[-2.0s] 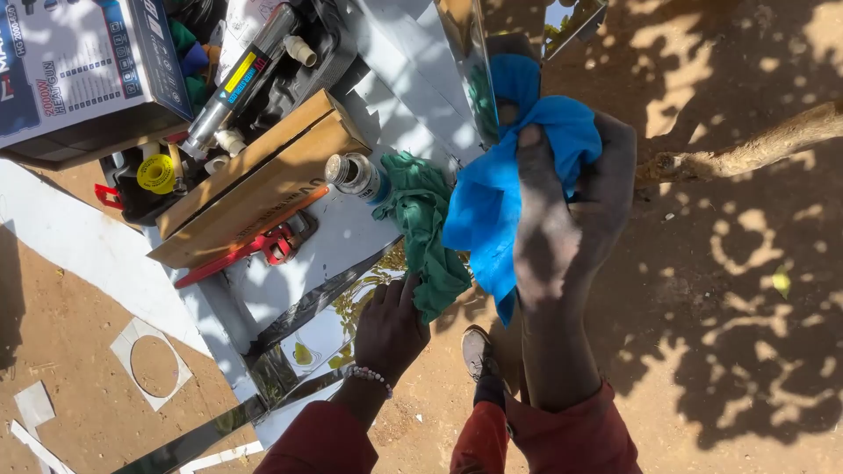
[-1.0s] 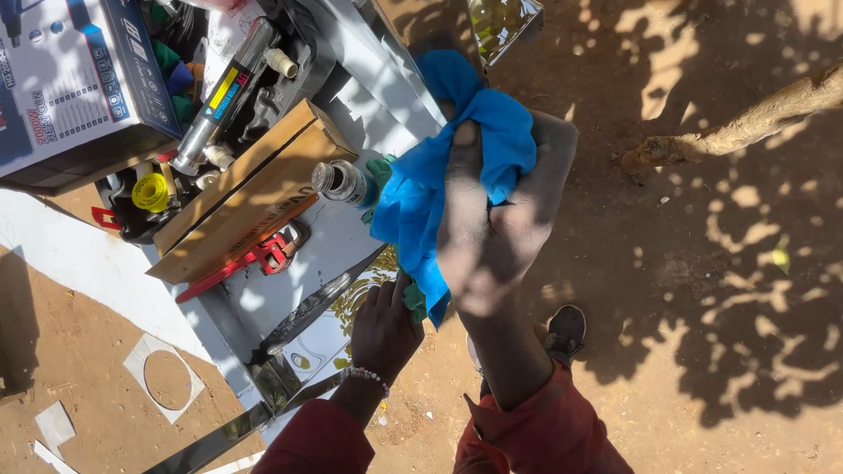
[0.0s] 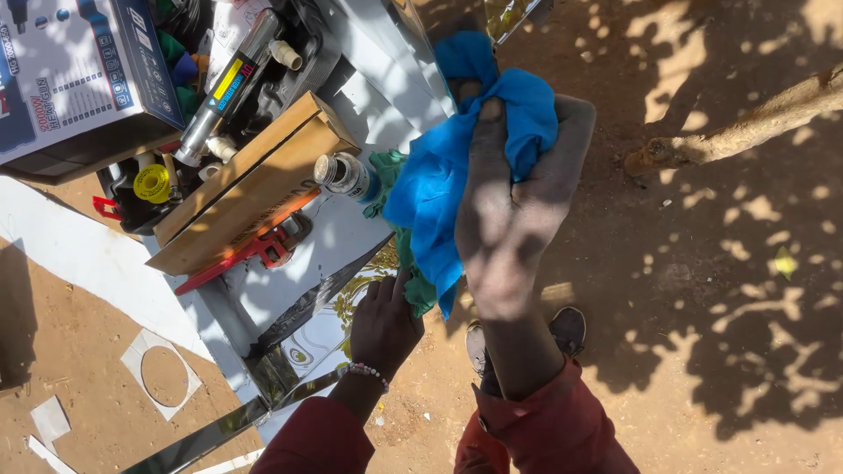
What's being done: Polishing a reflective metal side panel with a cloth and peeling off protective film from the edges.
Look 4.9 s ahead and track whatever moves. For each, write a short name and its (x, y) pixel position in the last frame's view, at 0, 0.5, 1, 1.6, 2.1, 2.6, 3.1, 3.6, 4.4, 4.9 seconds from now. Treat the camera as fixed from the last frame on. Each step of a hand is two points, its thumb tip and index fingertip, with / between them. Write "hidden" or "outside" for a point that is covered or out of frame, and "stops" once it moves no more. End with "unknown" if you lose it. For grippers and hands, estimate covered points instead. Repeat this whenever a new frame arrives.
blue cloth: (450, 178) (519, 254) (482, 192) (519, 226) (534, 204) (526, 186) (500, 232) (463, 226) (421, 188) (422, 197)
left hand: (410, 298)/(408, 267) (414, 298)/(410, 269) (413, 299)/(410, 271) (415, 300)/(414, 271) (421, 297)/(415, 271) (416, 296)/(414, 269) (416, 298)/(414, 269) (414, 294)/(413, 263) (403, 303)/(404, 317) (405, 306)/(405, 308)
right hand: (493, 106)/(504, 119) (553, 199)/(565, 176) (511, 138)/(540, 128) (540, 213)/(548, 191) (539, 186)/(561, 168) (516, 210)/(507, 194) (530, 184)/(525, 186) (509, 176)/(508, 205) (488, 135)/(499, 127) (476, 145)/(488, 141)

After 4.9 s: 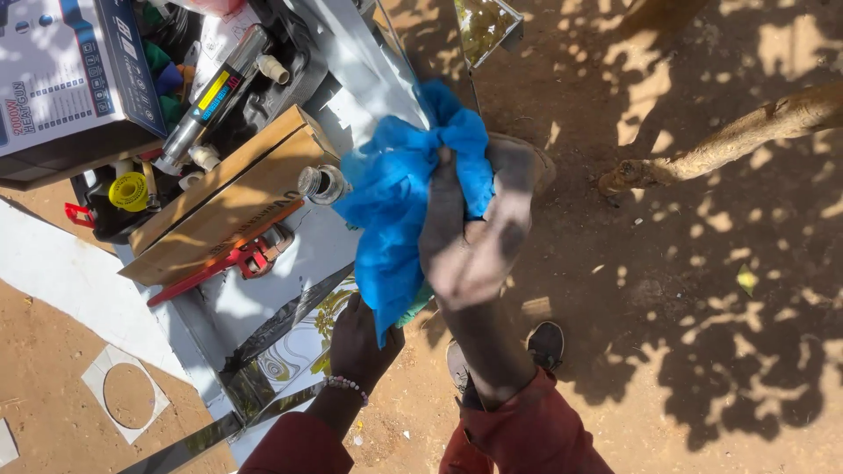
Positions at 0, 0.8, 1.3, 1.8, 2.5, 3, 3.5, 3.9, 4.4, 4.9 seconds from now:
blue cloth: (402, 204) (445, 208) (433, 192) (446, 225) (451, 267) (414, 304) (384, 282) (440, 300) (410, 269) (456, 324)
left hand: (386, 318)/(385, 320) (396, 308)/(394, 278) (396, 311)/(394, 278) (395, 312)/(394, 282) (400, 306)/(398, 280) (364, 286)/(366, 270) (332, 300)/(332, 272) (440, 178)/(438, 177) (486, 159)/(490, 163) (462, 166)/(474, 169)
right hand: (454, 156)/(466, 153) (507, 156)/(504, 163) (488, 124)/(496, 141) (498, 162)/(524, 159) (475, 238)/(481, 227) (412, 270)/(403, 252) (389, 237)/(399, 214) (427, 255)/(444, 235) (422, 264)/(437, 245) (420, 272)/(432, 255)

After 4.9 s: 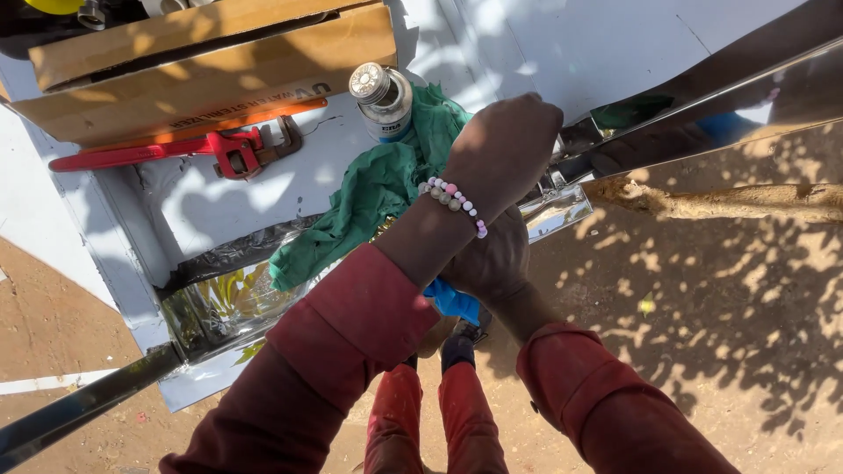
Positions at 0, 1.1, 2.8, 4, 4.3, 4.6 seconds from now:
blue cloth: (453, 300) (395, 220) (494, 224) (469, 241) (481, 240) (461, 257)
left hand: (524, 136)/(534, 145) (348, 194)/(356, 178) (558, 139)/(549, 137) (514, 163)/(540, 155) (526, 158)/(551, 144) (482, 169)/(498, 161)
right hand: (431, 235)/(445, 219) (432, 212)/(419, 189) (571, 185)/(571, 183) (572, 179)/(569, 173) (573, 183)/(577, 176) (577, 178)/(577, 177)

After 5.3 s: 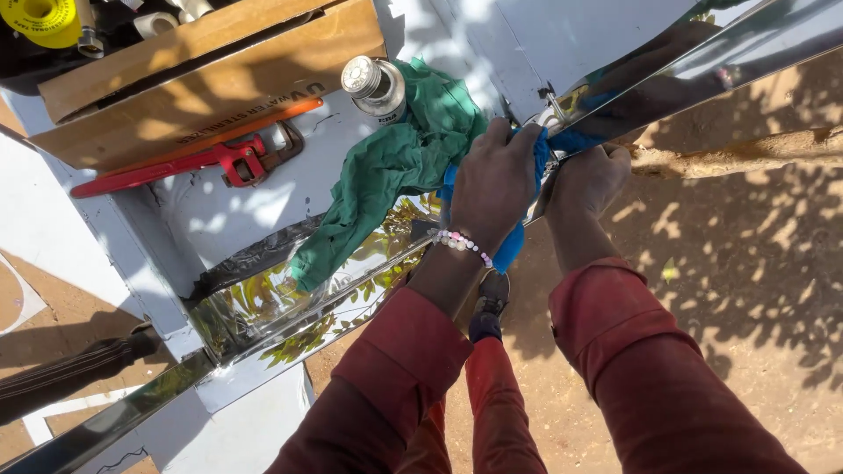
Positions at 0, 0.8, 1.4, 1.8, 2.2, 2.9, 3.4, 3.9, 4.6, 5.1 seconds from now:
blue cloth: (511, 230) (440, 241) (438, 242) (443, 241) stops
small thin metal blade: hidden hidden (571, 224) (561, 168) (560, 165) (559, 168) (558, 170) (591, 166) (590, 165) (584, 169)
left hand: (527, 149)/(538, 132) (472, 267)/(447, 212) (471, 274)/(432, 220) stops
right hand: (588, 152)/(587, 150) (596, 135)/(593, 124) (579, 234)/(577, 233) (560, 177)/(565, 178) (559, 176)/(562, 175) (559, 179)/(560, 175) (558, 188)/(557, 183) (597, 181)/(596, 177) (596, 174)/(592, 173) (591, 177)/(589, 173)

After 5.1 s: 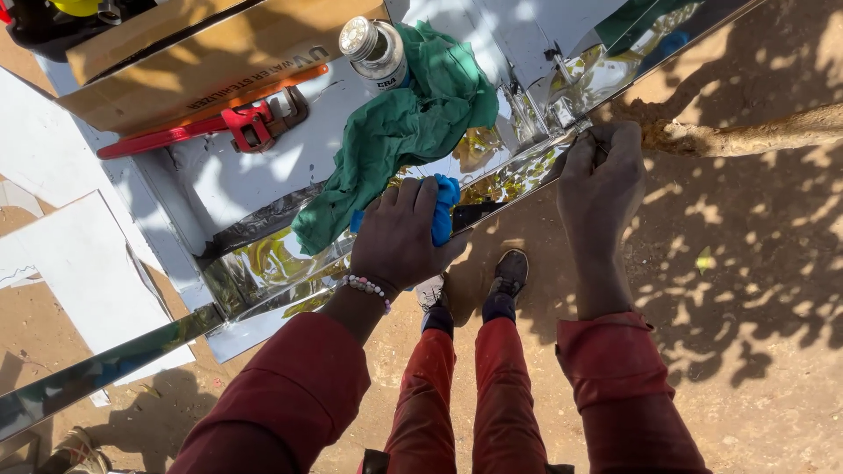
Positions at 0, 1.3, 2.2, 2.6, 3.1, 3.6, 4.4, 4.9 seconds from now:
small thin metal blade: (590, 134) (584, 137) (587, 136) (596, 133) (596, 128) (597, 133) (587, 135) (621, 125)
right hand: (598, 143)/(596, 139) (593, 146)/(590, 139) (595, 148)/(593, 140) (603, 147)/(597, 140) (601, 144)/(601, 144) (601, 146)/(598, 138) (592, 142)/(588, 144) (627, 146)/(626, 144)

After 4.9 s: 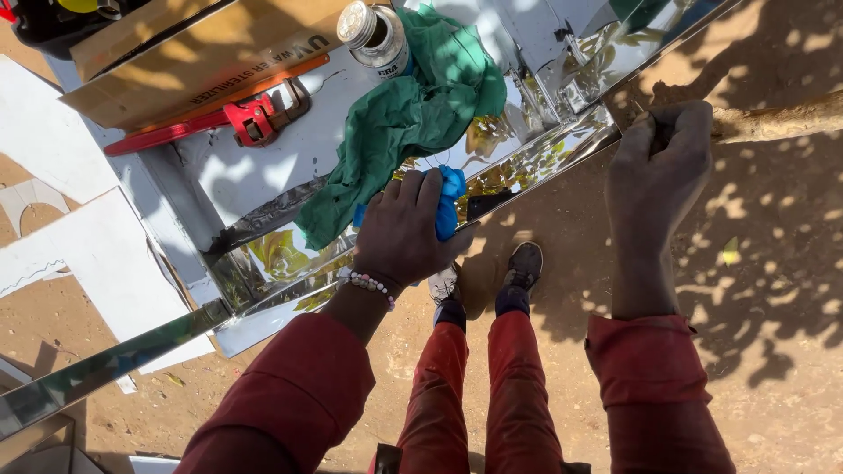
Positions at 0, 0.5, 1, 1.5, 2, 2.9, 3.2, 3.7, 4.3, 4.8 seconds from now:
small thin metal blade: (639, 108) (613, 115) (594, 128) (583, 127) (584, 125) (587, 125) (585, 125) (583, 123) (588, 129) (582, 135)
right hand: (645, 130)/(644, 128) (622, 121)/(612, 118) (604, 142)/(598, 136) (592, 138)/(586, 131) (590, 136)/(582, 129) (601, 139)/(594, 133) (597, 136)/(592, 128) (592, 128)/(584, 130) (593, 130)/(587, 129) (586, 142)/(585, 144)

